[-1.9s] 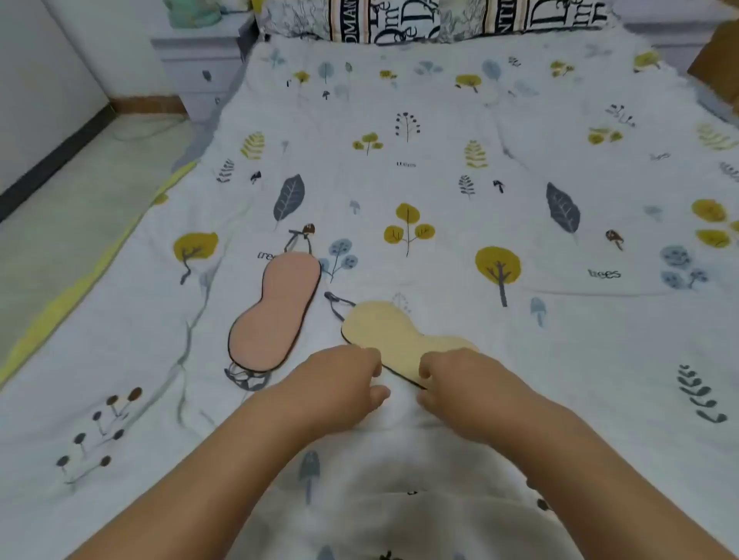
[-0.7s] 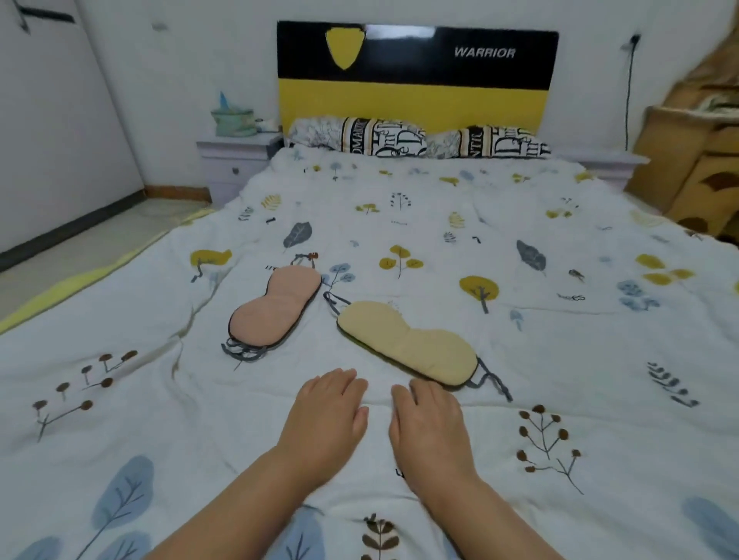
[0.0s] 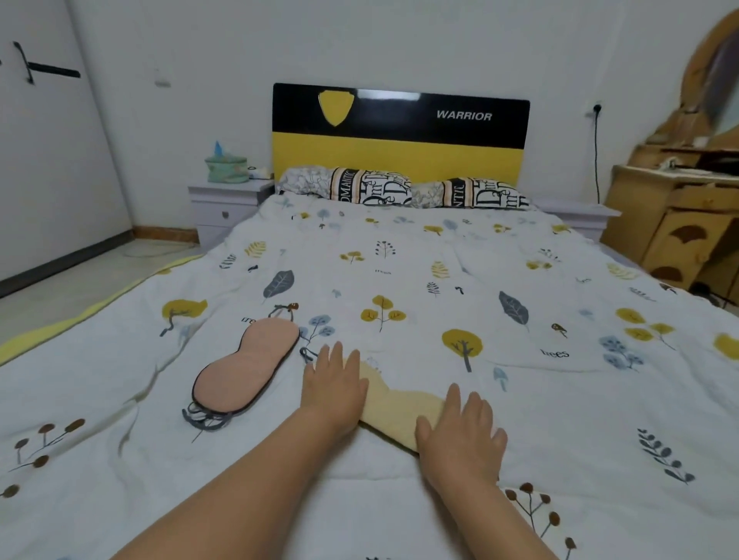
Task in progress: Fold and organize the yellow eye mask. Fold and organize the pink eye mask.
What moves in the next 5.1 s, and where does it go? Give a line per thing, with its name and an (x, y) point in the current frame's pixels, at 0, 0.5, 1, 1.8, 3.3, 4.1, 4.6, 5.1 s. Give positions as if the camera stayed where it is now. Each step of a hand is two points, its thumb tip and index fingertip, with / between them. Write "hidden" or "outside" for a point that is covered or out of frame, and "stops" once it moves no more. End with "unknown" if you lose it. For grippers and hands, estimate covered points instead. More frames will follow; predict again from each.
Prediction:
yellow eye mask with green back: (401, 413) (389, 417) (328, 426) (358, 434) (501, 453) stops
pink eye mask with grey back: (248, 366) (248, 366) (248, 366) (248, 366) (248, 366) (258, 359) (254, 369) (279, 392)
left hand: (361, 373)/(353, 345) (348, 381)/(338, 384) (314, 370)/(339, 409) (323, 382)/(327, 352) (471, 425)/(466, 416) (238, 376)/(234, 367) (228, 377)/(224, 365) (240, 381)/(229, 356)
right hand: (426, 412)/(455, 383) (440, 387)/(451, 373) (328, 435)/(332, 382) (386, 407)/(396, 379) (524, 428)/(527, 439) (313, 398)/(310, 393) (280, 356)/(268, 332) (319, 411)/(311, 403)

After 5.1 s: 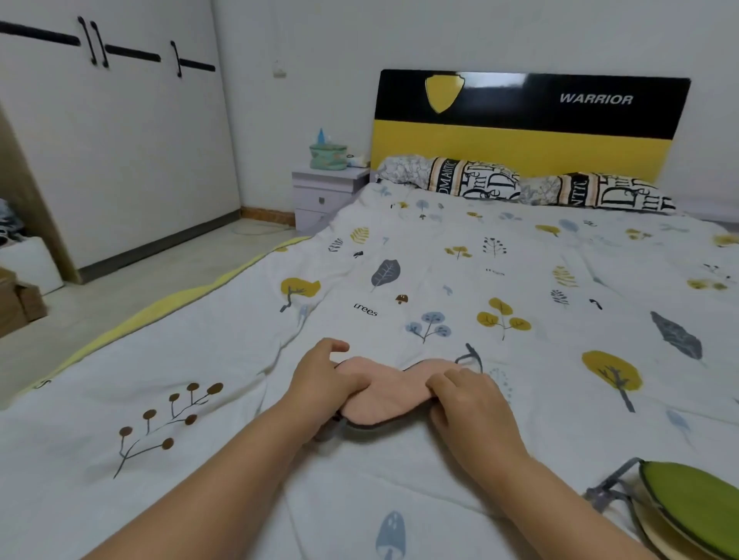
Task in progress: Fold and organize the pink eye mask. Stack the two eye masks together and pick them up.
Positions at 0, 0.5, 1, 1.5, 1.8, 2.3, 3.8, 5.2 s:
yellow eye mask with green back: (691, 508) (691, 508) (691, 508) (691, 508) (691, 508) (691, 508) (691, 508) outside
pink eye mask with grey back: (395, 390) (410, 453) (406, 446) (432, 436) (438, 453) (450, 474) (735, 494) (619, 492)
left hand: (366, 373)/(354, 344) (334, 416)/(323, 397) (382, 378)/(414, 432) (397, 414)/(413, 400) (392, 424)/(391, 428) (448, 460)/(445, 408) (687, 438)/(682, 404) (604, 463)/(594, 421)
right hand: (447, 424)/(442, 413) (482, 451)/(505, 450) (416, 441)/(406, 400) (458, 435)/(460, 417) (468, 457)/(480, 421) (455, 465)/(456, 413) outside (620, 471)/(638, 465)

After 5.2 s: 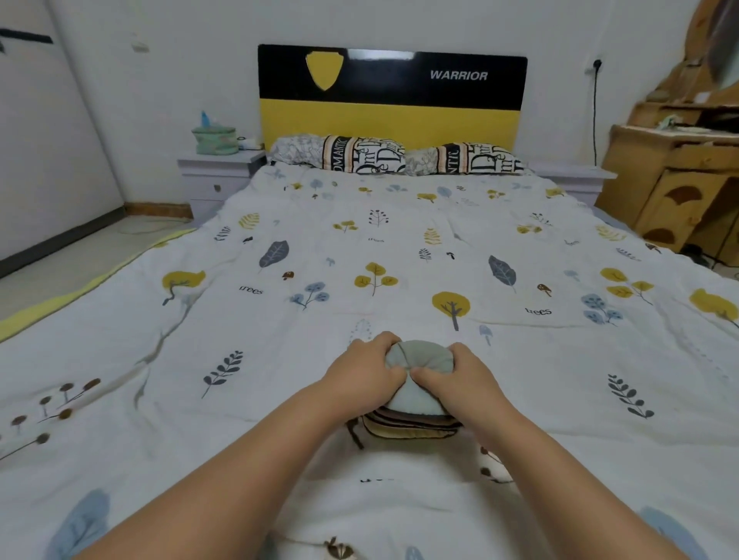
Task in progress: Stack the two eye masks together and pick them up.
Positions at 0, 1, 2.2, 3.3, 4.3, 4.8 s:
yellow eye mask with green back: (410, 428) (286, 303) hidden hidden outside outside
pink eye mask with grey back: (416, 381) (295, 280) hidden hidden outside outside
left hand: (400, 363)/(403, 339) (283, 262)/(298, 245) unknown
right hand: (411, 366)/(427, 361) (301, 261)/(307, 247) unknown

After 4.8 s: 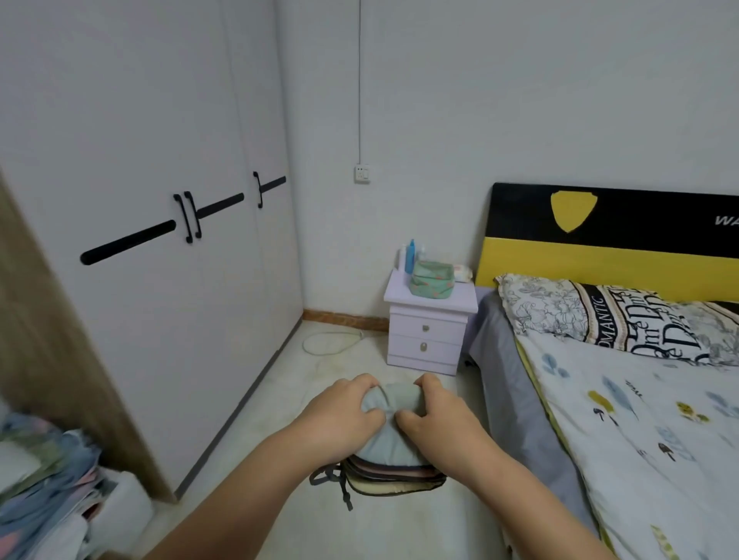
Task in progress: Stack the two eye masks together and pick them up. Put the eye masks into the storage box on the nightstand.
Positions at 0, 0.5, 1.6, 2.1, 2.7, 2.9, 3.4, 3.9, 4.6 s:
yellow eye mask with green back: (393, 484) (381, 325) (424, 241) (426, 233) (436, 242) (436, 249) hidden hidden hidden
pink eye mask with grey back: (391, 431) (385, 301) (426, 231) (428, 226) (438, 238) (437, 245) (433, 272) (431, 286) (432, 274)
left hand: (379, 407)/(383, 390) (379, 288)/(384, 285) (423, 224)/(426, 224) (426, 221)/(429, 221) (435, 233)/(439, 234) (435, 240)/(439, 242) (429, 269)/(431, 269) (429, 280)/(429, 281) (429, 269)/(430, 271)
right hand: (396, 405)/(406, 395) (389, 287)/(396, 283) (429, 222)/(433, 221) (430, 219)/(433, 217) (440, 234)/(443, 232) (439, 243)/(442, 242) (435, 268)/(437, 270) (434, 283)/(436, 284) (437, 272)/(438, 272)

